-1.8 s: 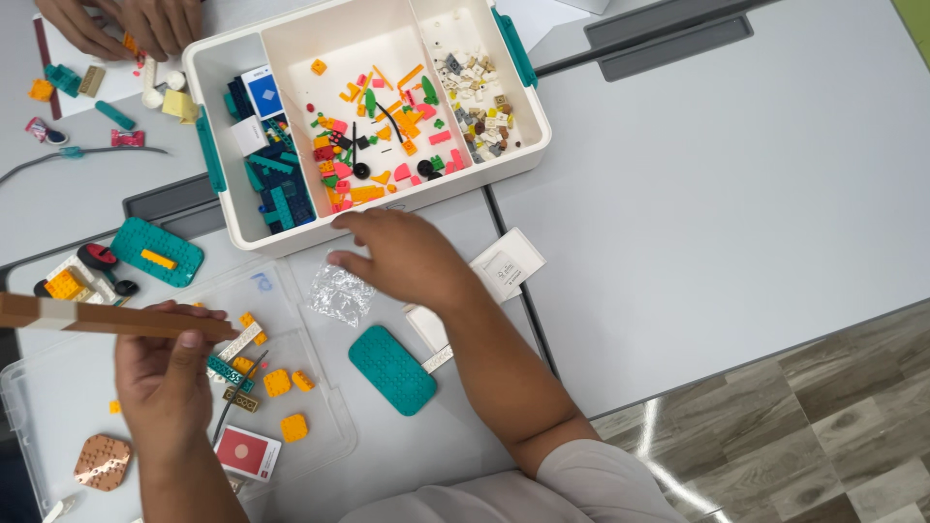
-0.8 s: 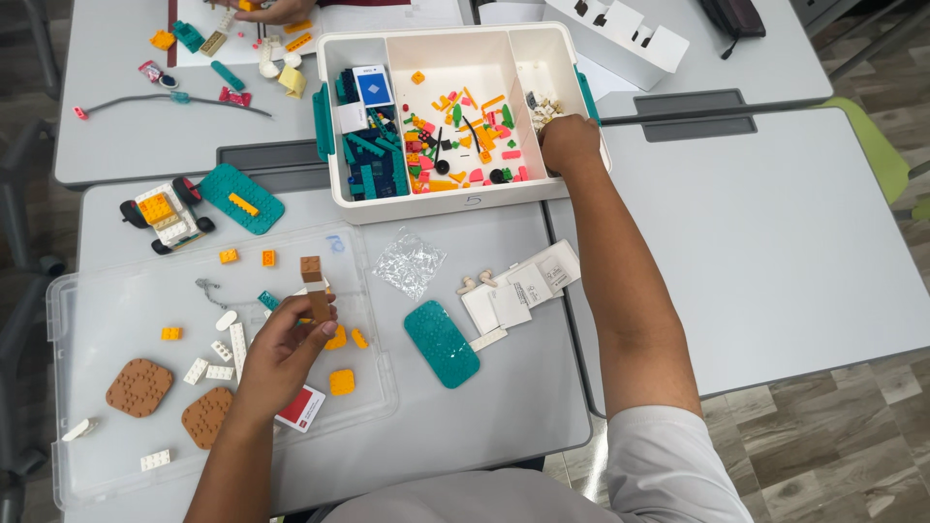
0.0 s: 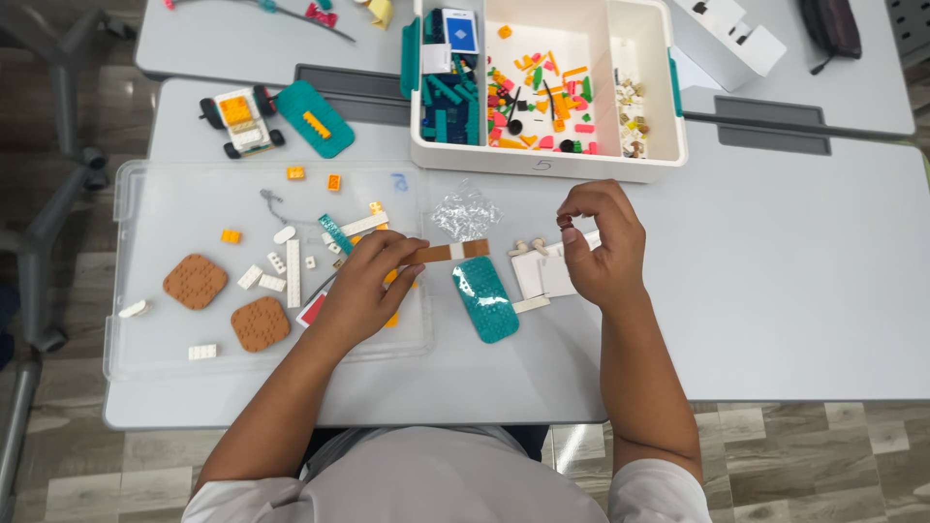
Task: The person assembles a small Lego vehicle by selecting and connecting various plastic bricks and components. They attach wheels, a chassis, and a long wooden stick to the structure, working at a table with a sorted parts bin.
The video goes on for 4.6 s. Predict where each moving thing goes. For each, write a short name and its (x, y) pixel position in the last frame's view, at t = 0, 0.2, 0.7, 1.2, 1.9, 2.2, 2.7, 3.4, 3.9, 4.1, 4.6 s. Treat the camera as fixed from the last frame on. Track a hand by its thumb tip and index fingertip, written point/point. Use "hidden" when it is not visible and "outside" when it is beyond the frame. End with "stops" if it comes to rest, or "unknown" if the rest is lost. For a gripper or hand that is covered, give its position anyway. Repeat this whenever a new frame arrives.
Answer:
long brown brick stick with white band: (440, 253) (403, 233) (369, 214) (448, 278) (451, 288) (453, 299) (450, 304) (466, 276) (465, 266) (392, 161) (313, 75)
small dark brown brick: (564, 222) (529, 237) (460, 272) (503, 272) (512, 283) (497, 310) (475, 348) (486, 208) (482, 208) (389, 91) outside
left hand: (419, 273)/(423, 249) (417, 264)/(424, 245) (391, 246)/(400, 228) (429, 296)/(437, 263) (433, 303)/(442, 273) (444, 303)/(457, 282) (446, 298)/(460, 276) (459, 301)/(482, 288) (461, 291)/(477, 273) (398, 190)/(399, 162) (311, 52)/(317, 39)
right hand: (564, 228)/(566, 214) (535, 235)/(529, 233) (463, 283)/(462, 262) (502, 280)/(501, 258) (508, 291)/(509, 267) (489, 316)/(490, 290) (461, 350)/(468, 329) (488, 278)/(492, 239) (481, 283)/(484, 253) (482, 272)/(482, 248) (472, 272)/(468, 251)

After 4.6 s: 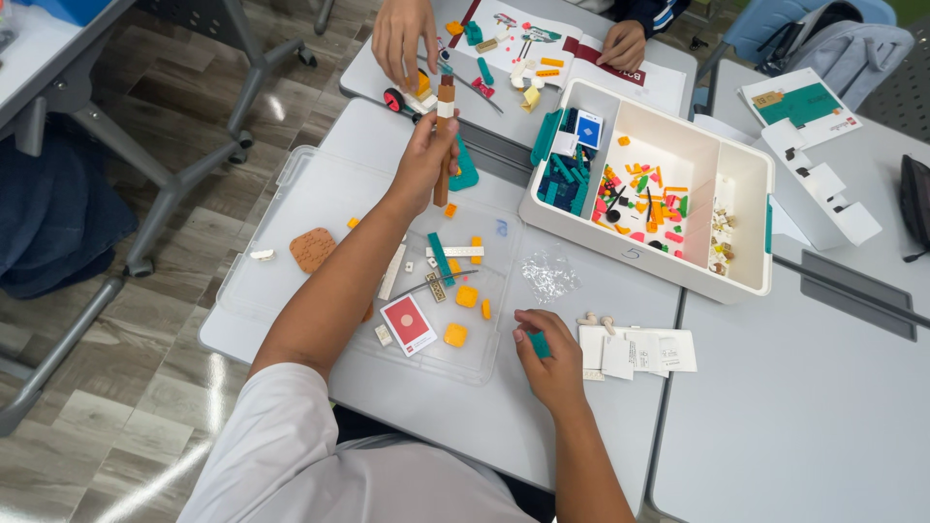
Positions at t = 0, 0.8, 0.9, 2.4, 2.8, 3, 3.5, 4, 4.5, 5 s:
long brown brick stick with white band: (443, 145) (411, 180) (412, 180) (544, 226) (546, 227) (549, 228) (468, 212) (460, 216) (489, 258) (490, 296)
small dark brown brick: (446, 81) (423, 112) (423, 112) (567, 207) (571, 200) (569, 195) (471, 171) (466, 205) (499, 257) (504, 297)
small white brick: hidden hidden hidden hidden hidden hidden hidden hidden (684, 201) (505, 262)
left hand: (450, 130)/(455, 123) (428, 137)/(417, 110) (426, 139)/(416, 115) (564, 227)/(563, 211) (566, 216)/(569, 206) (566, 211)/(573, 204) (477, 190)/(482, 183) (464, 220)/(474, 200) (492, 270)/(503, 242) (493, 319)/(497, 280)
right hand: (517, 332)/(519, 313) (499, 331)/(501, 311) (502, 330)/(504, 311) (689, 312)/(703, 295) (769, 320)/(770, 312) (764, 316)/(766, 313) (733, 265)/(733, 262) (730, 252)/(743, 261) (701, 236)/(700, 227) (520, 294)/(518, 277)

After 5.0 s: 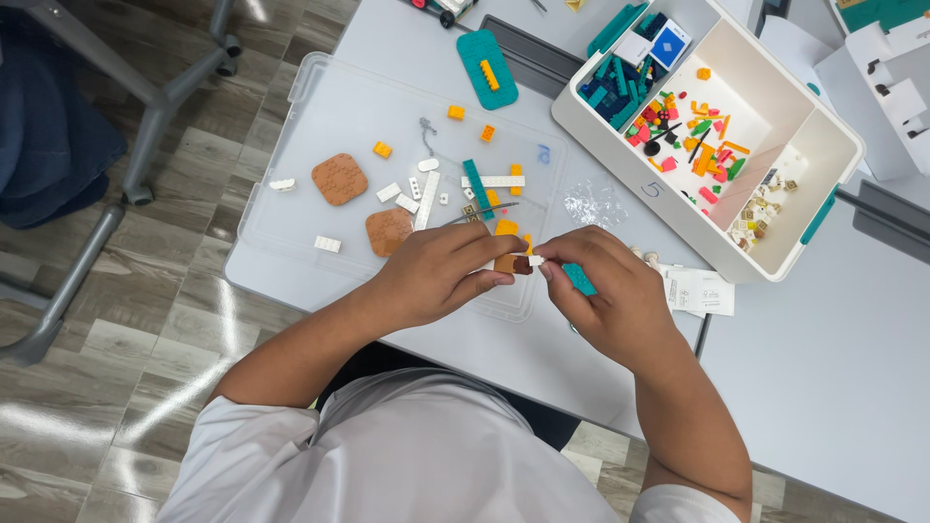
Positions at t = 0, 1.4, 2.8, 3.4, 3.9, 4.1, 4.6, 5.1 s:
long brown brick stick with white band: (507, 263) (455, 341) (458, 276) (427, 266) (342, 287) (348, 289) (405, 265) (429, 226)
small dark brown brick: (523, 264) (466, 339) hidden hidden (350, 242) (347, 234) (382, 228) (409, 167)
small white brick: (535, 260) (454, 340) (460, 259) (487, 208) (450, 217) stops
thin dark grey flexible hose: (482, 211) (482, 211) (494, 258) (495, 212) (536, 181) (518, 179) (507, 192) (507, 192)
left hand: (508, 288)/(517, 245) (457, 361)/(475, 331) (452, 267)/(464, 283) (428, 259)/(420, 280) (337, 232)/(365, 258) (335, 235)/(363, 251) (378, 248)/(403, 225) (389, 210)/(408, 176)
right hand: (542, 267)/(542, 249) (526, 328)/(524, 300) (469, 283)/(474, 282) (493, 221)/(496, 207) (542, 196)/(536, 170) (526, 200)/(532, 162) (435, 307)/(428, 286) (443, 277)/(445, 257)

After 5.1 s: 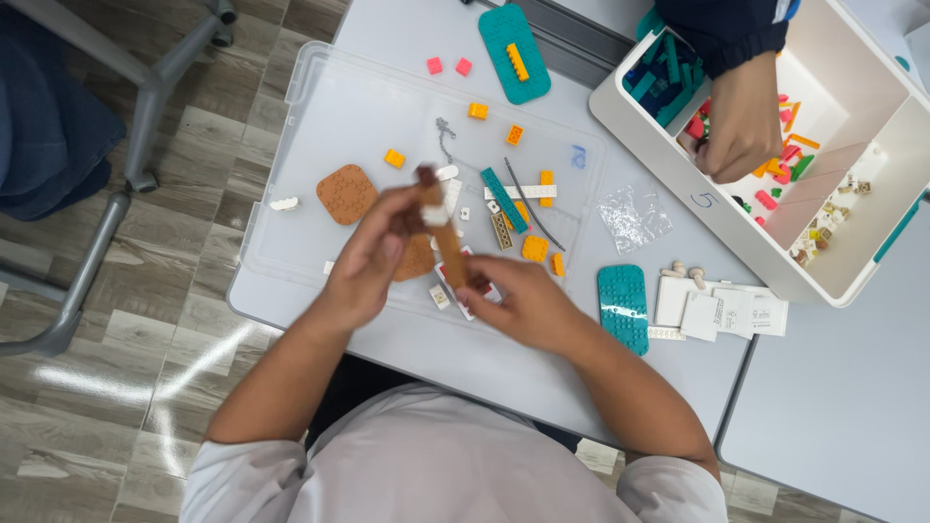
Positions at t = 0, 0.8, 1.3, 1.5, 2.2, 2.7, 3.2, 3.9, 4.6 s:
long brown brick stick with white band: (448, 244) (524, 24) (526, 27) (523, 22) (492, 32) (488, 30) (636, 113) (653, 126) (656, 121)
small dark brown brick: (426, 176) outside outside outside outside (616, 27) (702, 75) (732, 85) (730, 78)
small pink brick: (434, 65) (434, 65) (434, 65) (434, 65) (439, 69) (454, 62) (566, 148) (561, 171) (558, 172)
left hand: (406, 232)/(427, 190) (454, 80)/(447, 56) (444, 82)/(437, 58) (434, 94)/(428, 71) (457, 88)/(455, 66) (468, 77)/(460, 65) (496, 151)/(495, 125) (471, 152)/(465, 122) (471, 159)/(462, 137)
right hand: (460, 296)/(461, 273) (493, 66)/(505, 53) (495, 69)/(507, 56) (496, 69)/(498, 51) (472, 79)/(478, 58) (476, 64)/(481, 46) (582, 140)/(601, 139) (592, 152)/(605, 154) (590, 145)/(605, 149)

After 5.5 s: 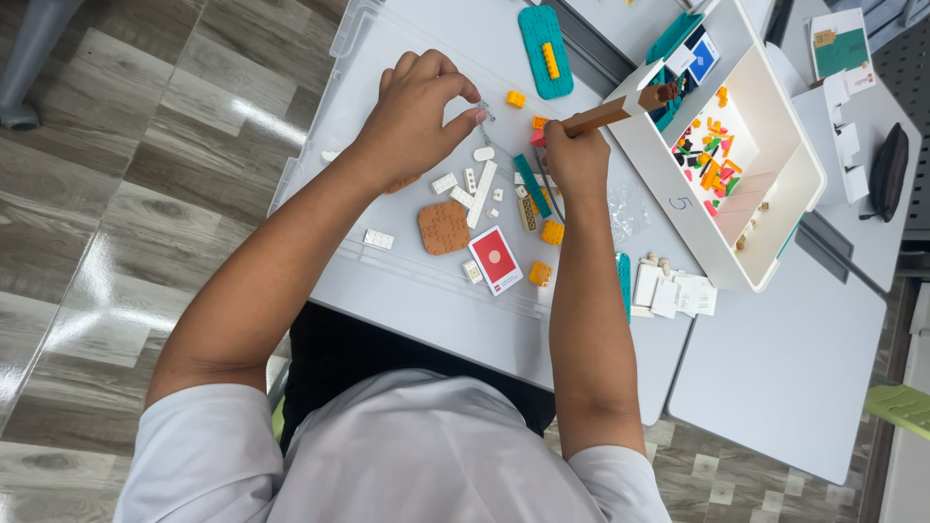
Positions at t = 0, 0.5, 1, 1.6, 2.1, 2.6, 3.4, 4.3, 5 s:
long brown brick stick with white band: (602, 115) (599, 105) (579, 110) (578, 108) (579, 109) (585, 110) (596, 90) (606, 96) (599, 104)
small dark brown brick: (666, 92) (653, 79) (626, 83) (616, 77) (618, 74) (625, 74) (625, 62) (644, 75) (657, 88)
left hand: (481, 119)/(474, 104) (509, 22)/(497, 6) outside outside (478, 7)/outside (522, 23)/outside (596, 116)/(590, 94) (614, 111)/(602, 70) (713, 454)/(707, 400)
right hand: (552, 125)/(555, 131) (550, 119)/(548, 130) (542, 121)/(543, 130) (545, 128)/(548, 130) (544, 134)/(546, 137) (545, 131)/(548, 139) (540, 123)/(550, 123) (550, 119)/(562, 112) (548, 119)/(561, 109)

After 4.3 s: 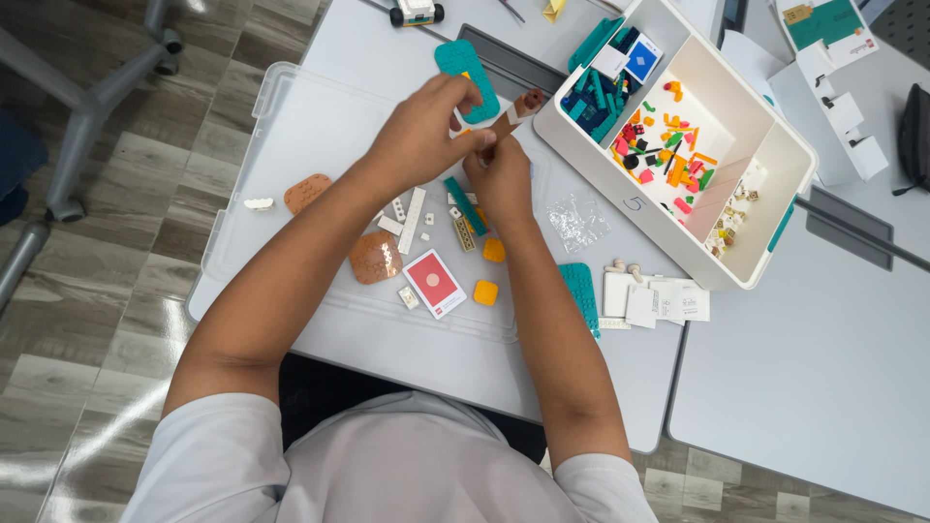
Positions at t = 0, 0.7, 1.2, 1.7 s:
long brown brick stick with white band: (503, 125) (509, 131) (539, 79) hidden
small dark brown brick: (532, 99) (558, 106) (598, 56) hidden
small pink brick: hidden (462, 155) (473, 104) outside
white and yellow Lego vehicle: (416, 9) hidden hidden outside
left hand: (496, 140)/(476, 105) (370, 488)/(349, 435) (327, 372)/(312, 331) (386, 5)/outside
right hand: (467, 154)/(478, 144) (465, 154)/(476, 142) (477, 98)/(489, 89) outside

